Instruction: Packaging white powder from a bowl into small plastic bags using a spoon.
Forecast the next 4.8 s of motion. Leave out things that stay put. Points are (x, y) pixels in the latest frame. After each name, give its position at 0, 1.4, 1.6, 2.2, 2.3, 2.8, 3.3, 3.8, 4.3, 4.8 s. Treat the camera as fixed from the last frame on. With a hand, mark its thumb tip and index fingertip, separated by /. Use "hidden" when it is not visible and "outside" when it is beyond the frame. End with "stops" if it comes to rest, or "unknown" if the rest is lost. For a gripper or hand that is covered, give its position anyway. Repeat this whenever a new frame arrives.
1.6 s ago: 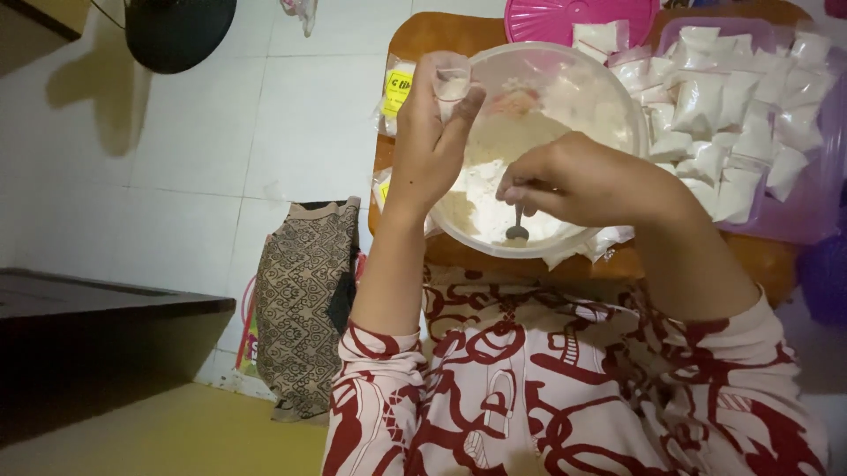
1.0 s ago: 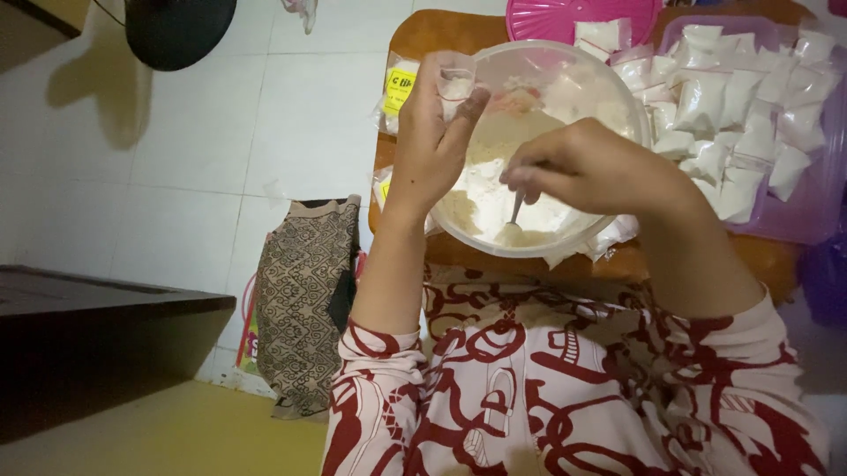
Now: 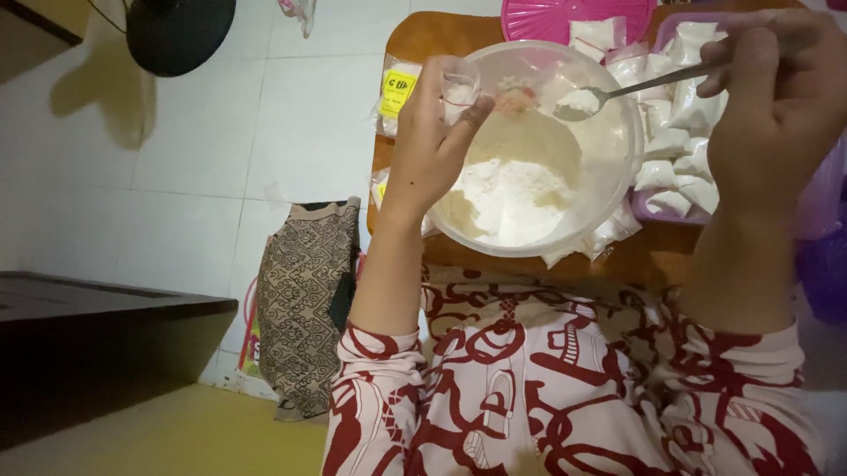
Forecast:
metal spoon: (658, 81) (610, 70) (542, 116) (618, 84) (618, 62) (517, 189) (522, 183) (636, 108) (650, 89) (655, 82)
small clear zip bag: (459, 93) (500, 115) (490, 117) (473, 106) (471, 101) (464, 105) (464, 107) (466, 106) (479, 111) (483, 112)
left hand: (488, 95)/(472, 74) (520, 141)/(500, 95) (519, 132)/(493, 102) (504, 111)/(494, 74) (498, 101)/(487, 81) (499, 110)/(478, 92) (497, 112)/(480, 86) (500, 110)/(482, 87) (514, 123)/(488, 89) (513, 128)/(489, 79)
right hand: (758, 35)/(752, 29) (707, 8)/(708, 4) (583, 99)/(575, 101) (701, 264)/(703, 123) (711, 53)/(697, 56) (516, 169)/(509, 171) (521, 138)/(515, 143) (743, 37)/(722, 34) (754, 29)/(740, 26) (766, 23)/(746, 25)

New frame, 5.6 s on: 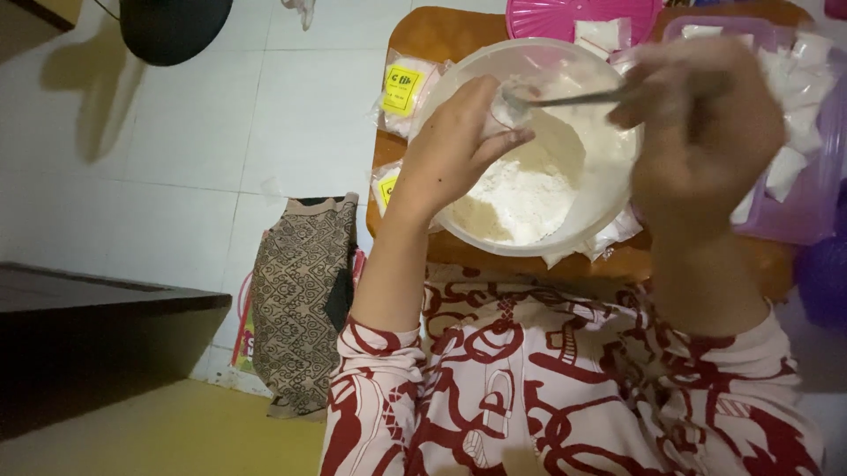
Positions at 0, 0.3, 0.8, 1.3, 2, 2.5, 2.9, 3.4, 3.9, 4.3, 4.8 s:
metal spoon: (593, 98) (544, 123) (625, 76) (525, 194) (594, 111) (655, 82) (661, 80) (642, 62) (554, 125) (635, 85) (538, 186)
small clear zip bag: (506, 112) (486, 107) (471, 95) (472, 92) (477, 93) (482, 97) (488, 99) (505, 105) (498, 106) (491, 102) (490, 101)
left hand: (530, 134)/(506, 97) (525, 114)/(505, 82) (500, 96)/(493, 82) (511, 103)/(483, 66) (512, 104)/(495, 78) (520, 108)/(497, 79) (524, 115)/(499, 81) (528, 131)/(499, 101) (527, 123)/(506, 68) (523, 117)/(501, 73) (517, 120)/(494, 69)
right hand: (657, 69)/(649, 69) (587, 153)/(588, 161) (741, 108)/(728, 101) (519, 176)/(513, 179) (642, 47)/(633, 51) (740, 25)/(723, 26) (765, 18)/(758, 16) outside/(773, 1) (604, 174)/(599, 166) (746, 98)/(735, 90) (525, 151)/(528, 163)

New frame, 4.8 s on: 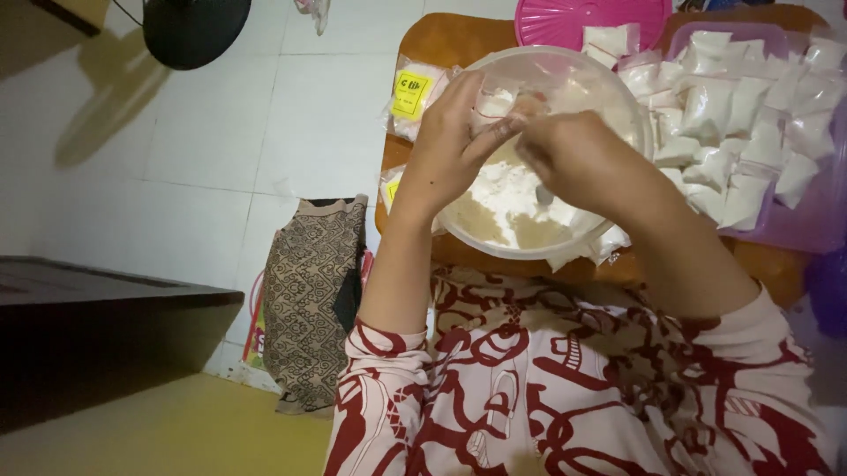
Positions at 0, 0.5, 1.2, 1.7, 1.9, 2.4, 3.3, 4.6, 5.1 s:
metal spoon: (543, 189) (526, 177) (656, 78) (676, 68) (677, 67) (670, 63) (598, 123) (568, 200) (567, 197)
small clear zip bag: (495, 106) (494, 104) (495, 105) (502, 106) (504, 106) (512, 113) (501, 103) (503, 99) (510, 108)
left hand: (521, 124)/(499, 74) (525, 120)/(499, 88) (530, 120)/(506, 87) (533, 123)/(508, 77) (533, 129)/(510, 82) (536, 136)/(515, 97) (531, 124)/(518, 77) (529, 119)/(510, 73) (521, 136)/(504, 87)
right hand: (529, 154)/(533, 166) (524, 129)/(527, 145) (767, 19)/(757, 16) (809, 12)/outside (817, 4)/(795, 7) outside (691, 214)/(709, 200) (560, 144)/(556, 158) (518, 126)/(526, 106)

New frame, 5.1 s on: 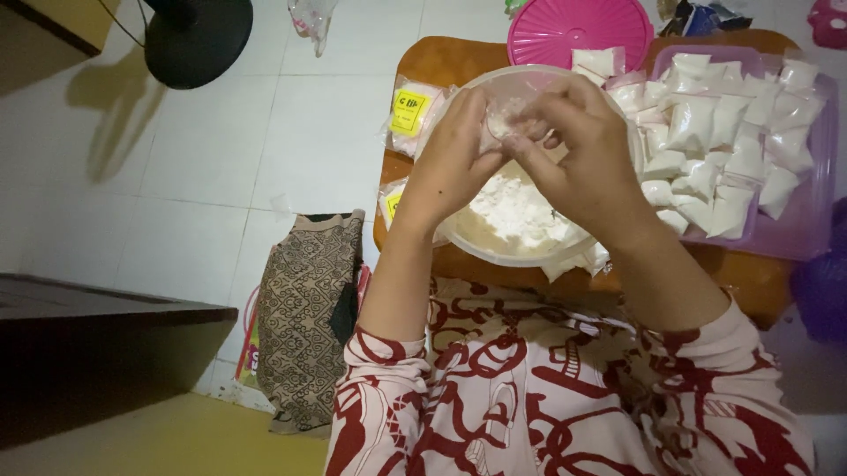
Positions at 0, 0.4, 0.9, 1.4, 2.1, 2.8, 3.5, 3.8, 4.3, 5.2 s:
small clear zip bag: (502, 124) (532, 131) (527, 140) (522, 140) (523, 139) (524, 140) (523, 151) (524, 147) (529, 158) (525, 156)
left hand: (513, 151)/(496, 105) (535, 154)/(514, 106) (509, 139)/(507, 132) (499, 140)/(504, 135) (499, 140)/(504, 134) (496, 137)/(499, 131) (506, 141)/(502, 139) (507, 140)/(509, 142) (505, 138)/(513, 135) (512, 157)/(524, 131)
right hand: (510, 141)/(516, 123) (553, 125)/(554, 125) (547, 135)/(546, 133) (541, 147)/(543, 148) (554, 143)/(551, 144) (554, 137)/(555, 131) (561, 144)/(570, 118) (549, 150)/(549, 139) (557, 141)/(558, 130) (545, 150)/(545, 139)

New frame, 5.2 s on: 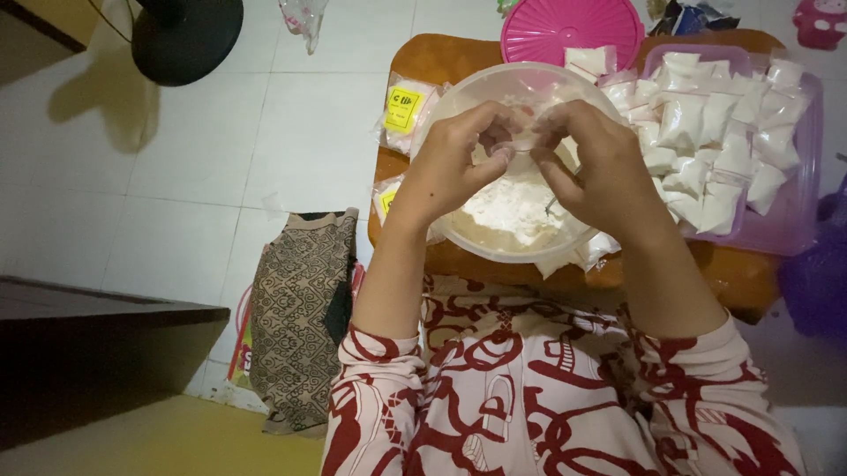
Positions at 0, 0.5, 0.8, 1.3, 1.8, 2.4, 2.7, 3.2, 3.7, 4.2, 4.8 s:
small clear zip bag: (520, 152) (517, 162) (516, 159) (528, 147) (522, 146) (518, 151) (515, 151) (519, 153) (516, 144) (514, 150) (547, 131)
left hand: (507, 154)/(519, 128) (511, 163)/(523, 126) (509, 166)/(518, 132) (509, 149)/(495, 114) (511, 149)/(494, 114) (512, 156)/(499, 131) (509, 155)/(495, 130) (501, 147)/(484, 120) (500, 151)/(480, 113) stops
right hand: (540, 147)/(540, 135) (536, 157)/(535, 145) (533, 159)/(530, 149) (554, 144)/(556, 131) (534, 152)/(542, 142) (532, 153)/(529, 151) (529, 151)/(531, 148) (544, 132)/(553, 133) (541, 133)/(547, 130) (534, 142)/(546, 141) (580, 116)/(582, 116)

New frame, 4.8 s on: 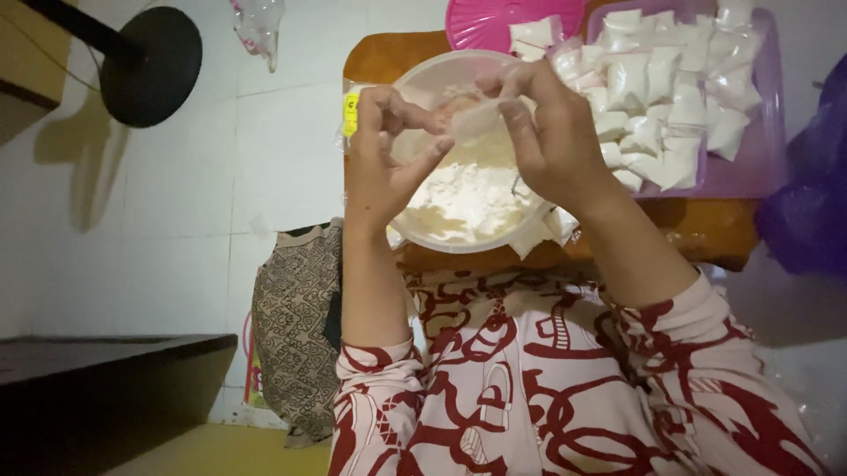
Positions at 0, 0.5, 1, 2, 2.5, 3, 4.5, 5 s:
small clear zip bag: (476, 123) (817, 117) (739, 96) (707, 169) stops
small clear zip bag: hidden hidden hidden hidden hidden hidden (426, 100) (466, 127)
left hand: (449, 143)/(406, 110) (450, 135)/(422, 110) (446, 133)/(423, 119) (294, 144)/(282, 141) (369, 206)/(359, 189) (392, 240)/(379, 218) (409, 123)/(375, 68) (465, 149)/(457, 130)
right hand: (505, 103)/(506, 103) outside (732, 111)/(761, 95) (457, 184)/(452, 151) (455, 180)/(457, 159) (442, 193)/(443, 175) (478, 115)/(476, 103) (475, 119)/(473, 74)

